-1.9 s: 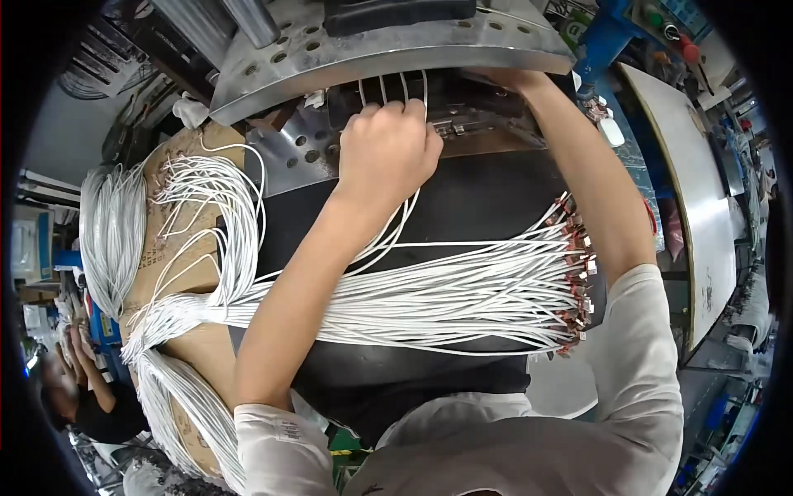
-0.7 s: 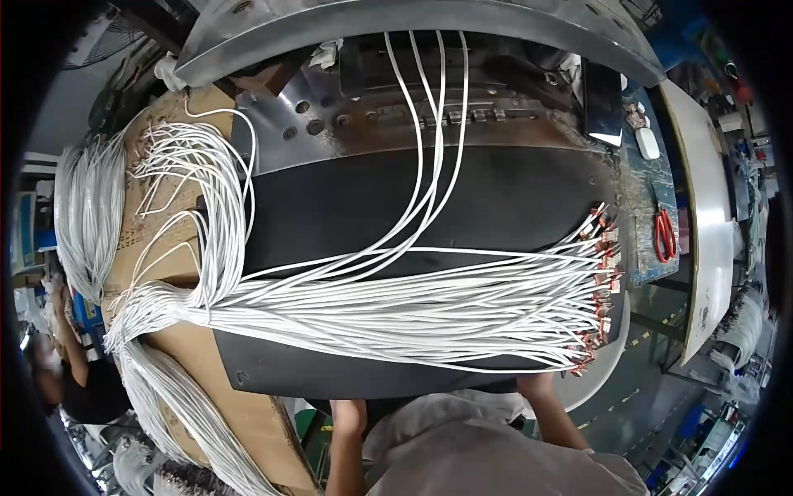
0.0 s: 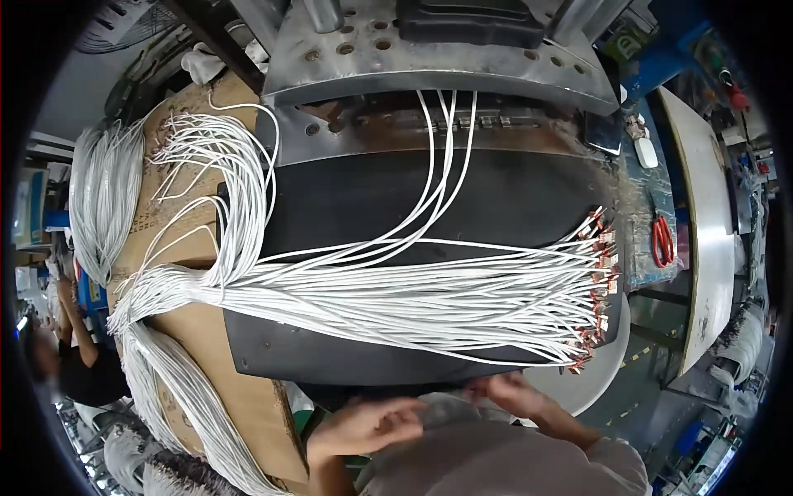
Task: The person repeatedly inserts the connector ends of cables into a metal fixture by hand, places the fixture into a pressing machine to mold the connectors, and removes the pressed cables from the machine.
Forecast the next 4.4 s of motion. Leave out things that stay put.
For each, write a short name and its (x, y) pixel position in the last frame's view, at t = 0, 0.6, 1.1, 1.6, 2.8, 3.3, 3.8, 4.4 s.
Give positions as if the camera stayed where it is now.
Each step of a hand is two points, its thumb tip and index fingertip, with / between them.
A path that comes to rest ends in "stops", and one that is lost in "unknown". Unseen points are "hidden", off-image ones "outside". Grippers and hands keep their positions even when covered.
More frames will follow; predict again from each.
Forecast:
metal fixture bar: (477, 123) (477, 123) (477, 123) (477, 123) (469, 139) (479, 151) (482, 169) (486, 190)
bunch of four white USB cables: hidden (455, 227) (429, 229) (526, 252) (462, 304) (466, 302) (477, 301) (483, 305)
left hand: (416, 428)/(422, 412) (361, 219)/(363, 183) (355, 241)/(347, 238) (505, 300)/(496, 305) (503, 244)/(497, 219) (491, 247)/(486, 236) (497, 242)/(486, 234) (504, 254)/(499, 236)
right hand: (482, 379)/(459, 372) (542, 241)/(544, 228) (499, 262)/(496, 243) (625, 246)/(610, 224) (517, 171)/(500, 185) (520, 179)/(502, 186) (523, 187)/(508, 191) (513, 221)/(504, 190)

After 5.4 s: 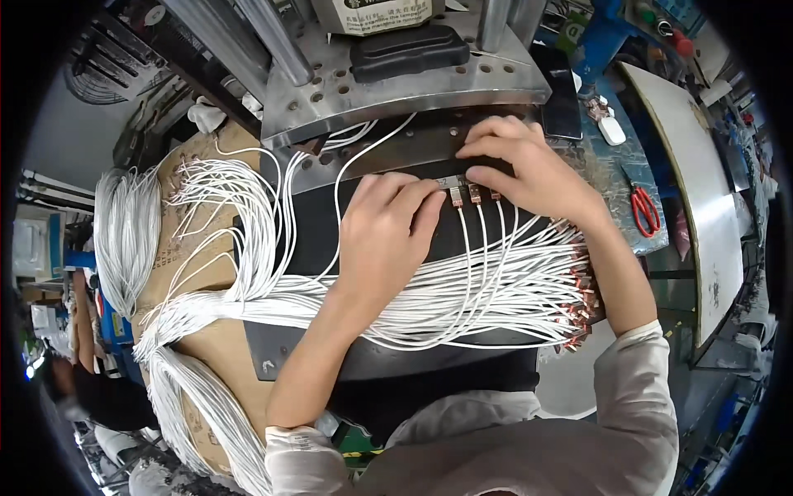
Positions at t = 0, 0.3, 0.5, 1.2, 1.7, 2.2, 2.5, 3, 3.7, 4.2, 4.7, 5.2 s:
metal fixture bar: hidden hidden hidden (430, 131) (449, 132) stops
bunch of four white USB cables: (295, 164) (308, 151) (311, 152) (193, 184) hidden hidden hidden hidden hidden hidden hidden hidden
bunch of four white USB cables: (486, 260) (492, 256) (492, 256) (492, 256) (484, 223) (406, 218) (411, 200) (393, 120) (303, 173) stops
left hand: (441, 199)/(430, 182) (421, 130)/(423, 110) (409, 124)/(410, 111) (199, 204)/(189, 196) (525, 273)/(506, 236) (451, 133)/(430, 139) (435, 126)/(417, 132) (437, 160)/(408, 136) (359, 373)/(360, 360) (408, 414)/(418, 401) (443, 250)/(450, 228) (394, 281)/(384, 269)
right hand: (479, 179)/(468, 155) (480, 84)/(478, 69) (471, 67)/(467, 54) (471, 128)/(474, 110) (525, 175)/(518, 160) (455, 62)/(454, 43) (460, 64)/(457, 41) (453, 114)/(442, 81) (553, 341)/(528, 330) (492, 403)/(480, 406) (479, 468)/(471, 457) (483, 464)/(473, 454)

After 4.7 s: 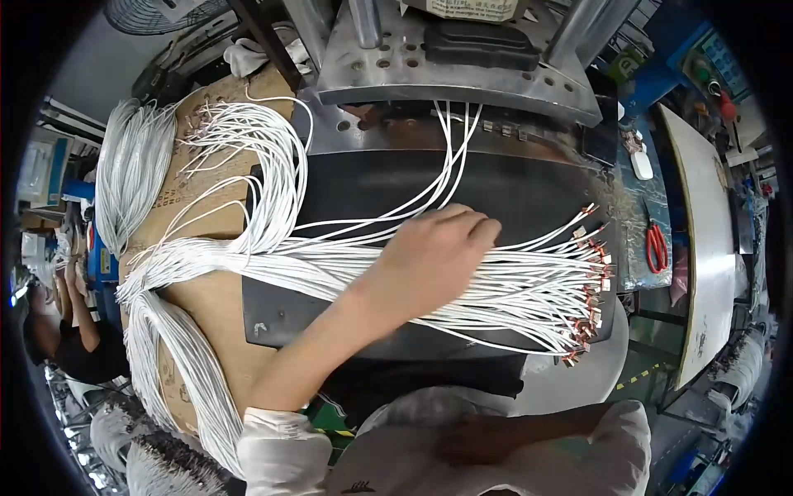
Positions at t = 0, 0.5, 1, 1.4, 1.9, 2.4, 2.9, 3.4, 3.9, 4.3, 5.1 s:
metal fixture bar: (498, 129) (498, 129) (498, 129) (498, 129) (498, 129) (491, 155) (484, 148) (482, 168) (486, 179) (497, 192) (513, 179)
bunch of four white USB cables: (451, 176) (451, 176) (451, 176) (451, 176) (451, 176) (451, 176) (451, 176) (451, 176) (451, 176) (451, 176) (335, 127)
bunch of four white USB cables: hidden (427, 249) (449, 195) (464, 155) (533, 278) (470, 281) (474, 279) (483, 281) (491, 281) (506, 277) (516, 264)
left hand: (471, 240)/(483, 219) (416, 261)/(407, 247) (402, 222)/(403, 204) (379, 179)/(383, 178) (591, 222)/(589, 232) (496, 222)/(496, 210) (502, 233)/(492, 222) (503, 221)/(499, 223) (498, 216)/(496, 226) (501, 223)/(496, 236) (469, 140)/(477, 106)
right hand: (452, 466)/(445, 454) (456, 462)/(447, 451) (504, 244)/(501, 202) (525, 229)/(528, 223) (576, 186)/(531, 181) (508, 186)/(519, 175) (507, 171)/(495, 180) (510, 183)/(497, 186) (511, 195)/(503, 188) (511, 212)/(508, 189) (518, 127)/(512, 103)

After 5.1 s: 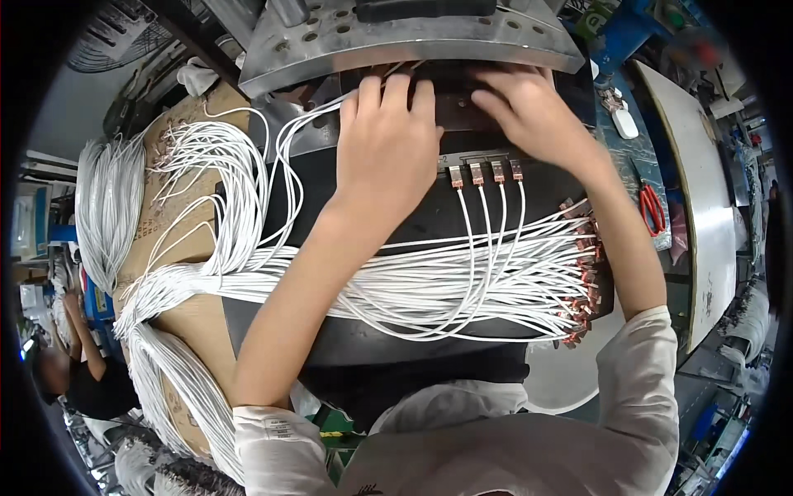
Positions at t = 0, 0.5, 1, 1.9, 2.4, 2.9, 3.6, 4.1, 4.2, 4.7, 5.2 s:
metal fixture bar: (477, 157) (477, 157) (477, 157) hidden hidden hidden (455, 159) hidden hidden hidden hidden
bunch of four white USB cables: (290, 134) (317, 129) (439, 223) (431, 169) (451, 148) (472, 158) hidden hidden hidden hidden hidden
bunch of four white USB cables: (493, 248) (493, 248) (493, 248) (493, 248) (493, 248) (493, 248) (472, 194) (415, 186) (409, 181) (293, 139) (293, 139)
left hand: (428, 123)/(430, 86) (425, 100)/(422, 75) (454, 262)/(453, 262) (403, 164)/(392, 93) (449, 150)/(441, 127) (466, 165)/(453, 144) (527, 252)/(496, 226) (450, 100)/(430, 110) (441, 97)/(421, 107) (443, 223)/(435, 183) (341, 361)/(350, 343)
right hand: (480, 101)/(471, 76) (467, 33)/(472, 18) (508, 101)/(509, 88) (448, 192)/(443, 176) (489, 163)/(485, 160) (499, 170)/(512, 167) (510, 166)/(492, 147) (477, 40)/(475, 17) (466, 39)/(467, 15) (515, 242)/(488, 191) (536, 341)/(524, 326)

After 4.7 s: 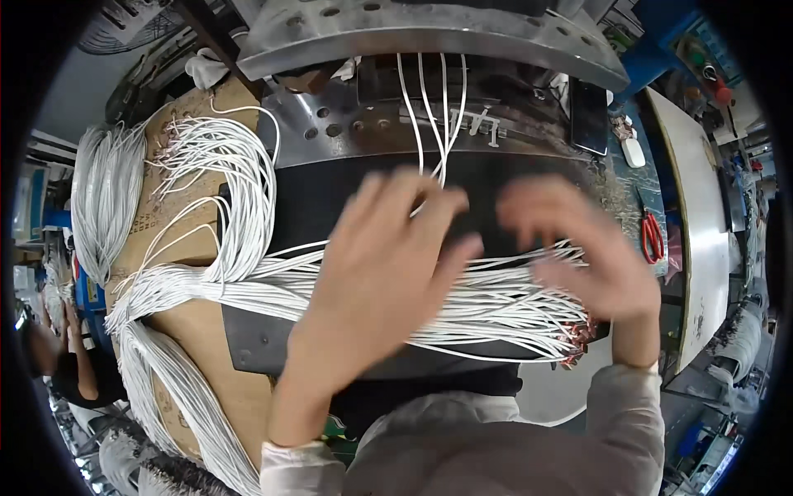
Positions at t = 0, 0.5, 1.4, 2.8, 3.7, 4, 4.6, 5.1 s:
metal fixture bar: (471, 123) (471, 123) (471, 123) (471, 123) (464, 122) (497, 149) (484, 148) (481, 168)
bunch of four white USB cables: hidden hidden hidden (449, 196) (460, 296) (461, 294) (465, 294) (475, 297)
left hand: (457, 245)/(454, 204) (335, 370)/(344, 351) (455, 262)/(472, 229) (351, 216)/(353, 203) (494, 242)/(505, 231) (499, 244)/(500, 230) (495, 231)/(498, 223) (492, 228)/(481, 224)
right hand: (532, 272)/(509, 217) (530, 358)/(519, 341) (529, 197)/(528, 157) (525, 277)/(520, 259) (490, 148)/(498, 105) (513, 184)/(508, 165) (515, 174)/(492, 175) (509, 198)/(489, 185)

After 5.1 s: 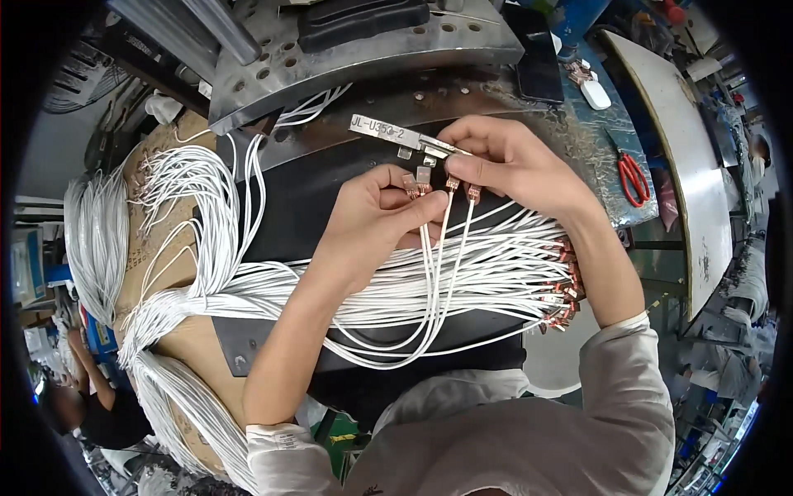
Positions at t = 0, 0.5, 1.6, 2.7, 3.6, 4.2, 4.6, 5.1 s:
metal fixture bar: hidden hidden hidden (387, 96) (427, 92) stops
metal fixture bar: (415, 140) (418, 158) (439, 154) (439, 154) (392, 49) hidden hidden hidden
bunch of four white USB cables: (254, 161) (254, 161) (254, 161) (285, 214) hidden hidden hidden hidden
bunch of four white USB cables: (440, 267) (448, 265) (470, 234) (470, 234) (419, 132) (384, 186) (390, 188) (406, 165)
left hand: (440, 195)/(432, 194) (444, 199)/(441, 201) (395, 148)/(386, 129) (268, 227)/(256, 220) (470, 171)/(440, 173) (406, 101)/(379, 107) (421, 93)/(388, 83) (337, 379)/(364, 363)
right hand: (447, 162)/(432, 155) (449, 184)/(435, 159) (447, 102)/(428, 77) (439, 84)/(442, 72) (433, 42)/(428, 30) (416, 22)/(417, 9) (398, 17)/outside (510, 346)/(503, 337)

